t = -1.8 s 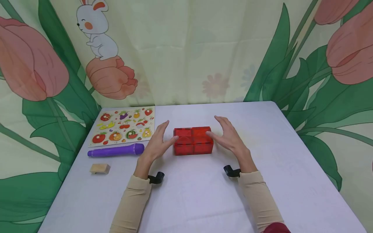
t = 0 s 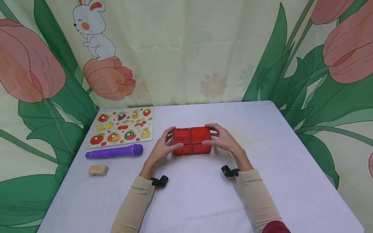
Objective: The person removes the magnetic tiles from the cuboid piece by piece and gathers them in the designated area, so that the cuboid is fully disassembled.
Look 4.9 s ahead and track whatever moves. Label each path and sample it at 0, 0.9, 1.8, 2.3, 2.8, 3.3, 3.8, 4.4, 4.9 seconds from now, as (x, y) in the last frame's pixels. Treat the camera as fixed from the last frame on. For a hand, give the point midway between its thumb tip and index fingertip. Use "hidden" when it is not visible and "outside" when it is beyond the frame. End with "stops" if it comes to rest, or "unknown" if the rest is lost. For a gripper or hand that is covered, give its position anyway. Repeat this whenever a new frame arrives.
red square magnetic tile: (200, 135) (200, 135) (201, 134) (203, 130) (205, 127) (212, 118) (217, 113) stops
right hand: (206, 134) (206, 134) (207, 133) (208, 129) (211, 124) (219, 117) (224, 113) (226, 112) (227, 113)

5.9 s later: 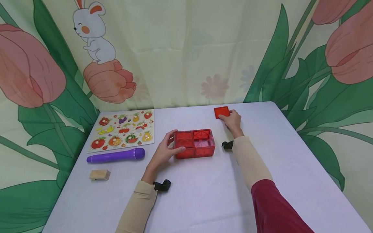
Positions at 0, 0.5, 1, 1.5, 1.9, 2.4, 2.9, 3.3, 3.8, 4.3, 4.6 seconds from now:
right hand: (228, 113) (228, 113) (228, 113) (229, 111) (228, 110) (224, 106) (218, 108) (216, 114) (212, 124) (212, 131) (212, 132)

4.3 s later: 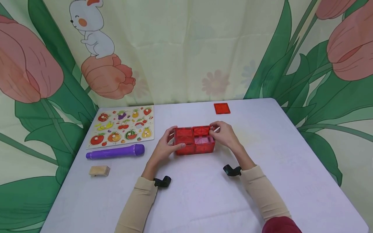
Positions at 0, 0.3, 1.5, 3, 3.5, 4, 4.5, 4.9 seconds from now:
pink square magnetic tile: (212, 137) (212, 138) (213, 137) (218, 139) (217, 140) (219, 138) (224, 132) (235, 127)
right hand: (212, 128) (213, 128) (214, 128) (222, 137) (223, 137) (225, 135) (233, 132) (243, 126)

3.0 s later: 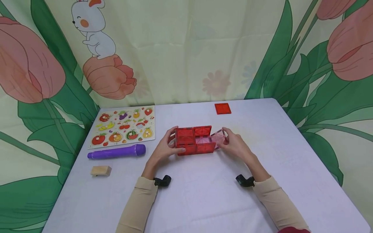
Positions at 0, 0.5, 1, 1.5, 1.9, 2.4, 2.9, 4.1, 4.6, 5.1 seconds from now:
pink square magnetic tile: (219, 139) (218, 140) (220, 138) (225, 132) (236, 127) (241, 121) (241, 116) (241, 109) (239, 107) (238, 107)
right hand: (223, 137) (224, 137) (226, 135) (234, 132) (244, 126) (249, 121) (249, 115) (247, 111) (245, 108) (245, 108)

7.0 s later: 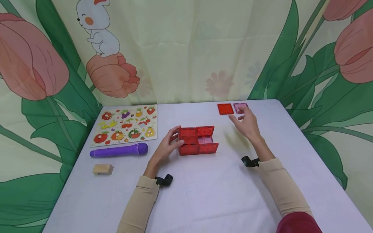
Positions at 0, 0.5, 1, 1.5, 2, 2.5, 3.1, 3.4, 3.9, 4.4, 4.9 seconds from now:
red square magnetic tile: (208, 148) (208, 148) (208, 148) (208, 148) (208, 149) (208, 152) (208, 153) (211, 154) (216, 153) (223, 147) (234, 138)
right hand: (236, 112) (227, 121) (219, 134) (213, 146) (214, 150) (213, 155) (214, 158) (217, 158) (223, 155) (230, 148) (240, 141)

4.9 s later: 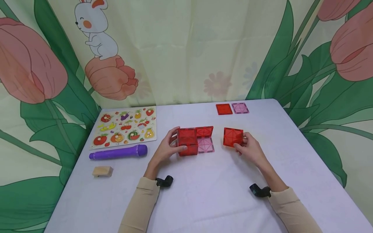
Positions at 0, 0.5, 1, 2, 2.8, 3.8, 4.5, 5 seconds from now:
red square magnetic tile: (233, 138) (244, 132) (253, 125) (259, 119) (261, 110) (256, 107) stops
right hand: (239, 141) (250, 135) (260, 128) (270, 120) (267, 113) (265, 108) (262, 105) (252, 103)

